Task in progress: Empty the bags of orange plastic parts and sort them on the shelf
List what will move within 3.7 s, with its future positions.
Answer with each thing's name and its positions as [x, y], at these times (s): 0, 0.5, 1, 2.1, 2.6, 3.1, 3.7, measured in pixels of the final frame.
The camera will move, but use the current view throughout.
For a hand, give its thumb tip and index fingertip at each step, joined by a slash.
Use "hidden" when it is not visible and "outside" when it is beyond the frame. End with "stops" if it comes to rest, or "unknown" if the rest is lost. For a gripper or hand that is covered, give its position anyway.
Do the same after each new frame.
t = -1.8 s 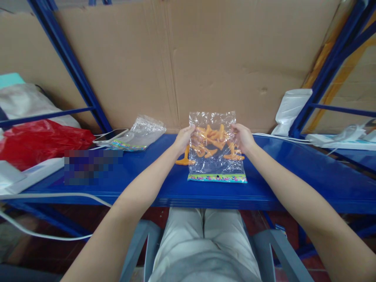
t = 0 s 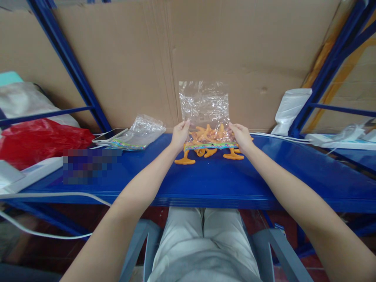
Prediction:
clear plastic bag with colorful header: [206, 116] [212, 114] [214, 109] hidden [141, 123] [139, 125] [136, 128]
left hand: [191, 117]/[193, 126] [196, 124]/[196, 128] [197, 126]/[196, 130] unknown

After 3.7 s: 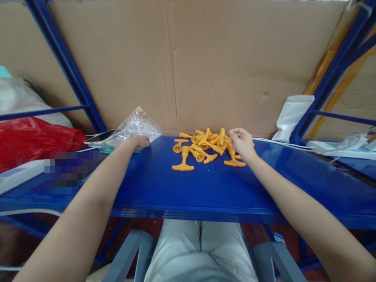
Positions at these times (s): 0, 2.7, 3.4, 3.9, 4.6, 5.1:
orange T-handle corkscrew: [183, 166] [183, 166] [184, 137] [202, 142] [202, 135] [201, 135]
orange plastic corkscrew cap: [185, 153] [185, 153] [192, 128] [217, 141] [221, 135] [220, 135]
left hand: [149, 146]/[149, 144] [199, 150]/[195, 144] [186, 137]/[185, 138] [204, 142]/[205, 138] [205, 136]/[201, 135] [207, 136]/[202, 136]

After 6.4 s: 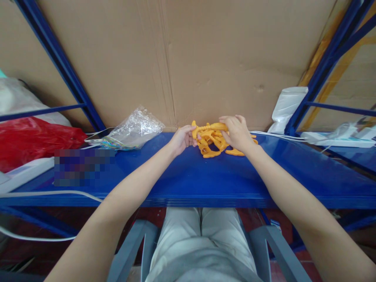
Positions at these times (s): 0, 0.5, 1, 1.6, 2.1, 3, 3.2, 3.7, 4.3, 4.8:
orange T-handle corkscrew: [197, 129] [198, 131] [199, 133] [198, 131] [198, 132] [166, 135] [165, 137] [171, 136] [167, 133] [165, 134]
orange plastic corkscrew cap: [219, 126] [216, 131] [216, 131] [218, 128] [219, 126] [263, 136] stops
left hand: [197, 126]/[195, 129] [198, 129]/[197, 130] [198, 129]/[201, 135] [196, 129]/[200, 131] [195, 129]/[198, 130] [165, 129]/[162, 131] [167, 132]/[164, 132] [176, 145]/[176, 142] [165, 135]/[164, 134] [155, 136]/[153, 135]
right hand: [222, 130]/[215, 122] [218, 133]/[214, 129] [223, 132]/[216, 128] [226, 129]/[218, 124] [228, 125]/[220, 123] [257, 141]/[261, 137] [257, 141]/[265, 135] [261, 135]/[269, 132] [258, 133]/[268, 129] [259, 132]/[266, 129]

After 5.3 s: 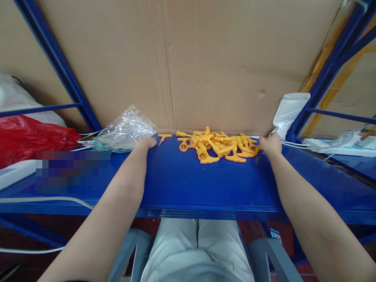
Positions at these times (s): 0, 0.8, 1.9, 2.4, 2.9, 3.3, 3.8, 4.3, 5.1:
left hand: [154, 137]/[151, 136] [164, 142]/[169, 140] [163, 139]/[162, 138] [163, 140]/[164, 140] [163, 141]/[163, 141] [163, 141]/[164, 140] [160, 140]/[161, 140] [161, 141]/[161, 136] [180, 138]/[181, 140]
right hand: [259, 138]/[266, 134] [261, 139]/[265, 134] [260, 139]/[265, 133] [260, 139]/[265, 133] [261, 139]/[265, 134] [260, 139]/[264, 133] [260, 140]/[264, 134] [261, 139]/[265, 133] [227, 120]/[223, 109]

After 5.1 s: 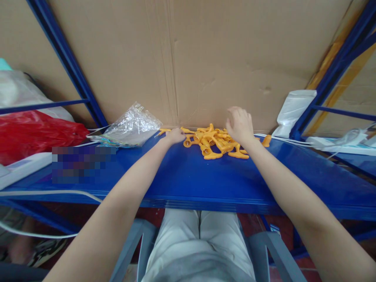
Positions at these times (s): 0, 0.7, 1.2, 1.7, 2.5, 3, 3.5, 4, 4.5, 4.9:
orange T-handle corkscrew: [189, 136] [192, 127] [191, 112] [189, 126] [196, 129] [198, 131] stops
orange plastic corkscrew cap: [187, 143] [185, 134] [200, 127] [207, 135] [214, 133] [216, 132] [217, 129] stops
left hand: [183, 135]/[184, 136] [185, 129]/[188, 136] [206, 131]/[205, 132] [204, 125]/[208, 135] [198, 126]/[197, 131] [200, 130]/[198, 133] [202, 131]/[199, 129] [202, 133]/[199, 132] [203, 130]/[199, 132] [202, 130]/[200, 132]
right hand: [230, 117]/[227, 106] [217, 133]/[210, 129] [204, 133]/[199, 130] [207, 140]/[204, 135] [214, 136]/[215, 135] [216, 136]/[214, 132] [216, 122]/[220, 130] [219, 133]/[218, 130] [222, 131]/[216, 126] [220, 132]/[216, 126]

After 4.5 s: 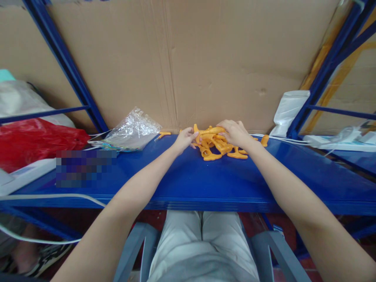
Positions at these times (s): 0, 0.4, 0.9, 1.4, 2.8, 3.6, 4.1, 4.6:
orange plastic corkscrew cap: [217, 130] [217, 130] [215, 134] [214, 132] [236, 119] [282, 134] [272, 140] [267, 143]
left hand: [202, 132]/[198, 133] [201, 132]/[199, 134] [203, 135]/[199, 135] [201, 134]/[200, 135] [192, 131]/[192, 134] stops
right hand: [220, 132]/[214, 128] [219, 134]/[215, 128] [217, 137]/[215, 135] [219, 131]/[215, 132] [234, 120]/[235, 116] [277, 137]/[279, 135] [267, 143]/[267, 141] [263, 135]/[266, 131]

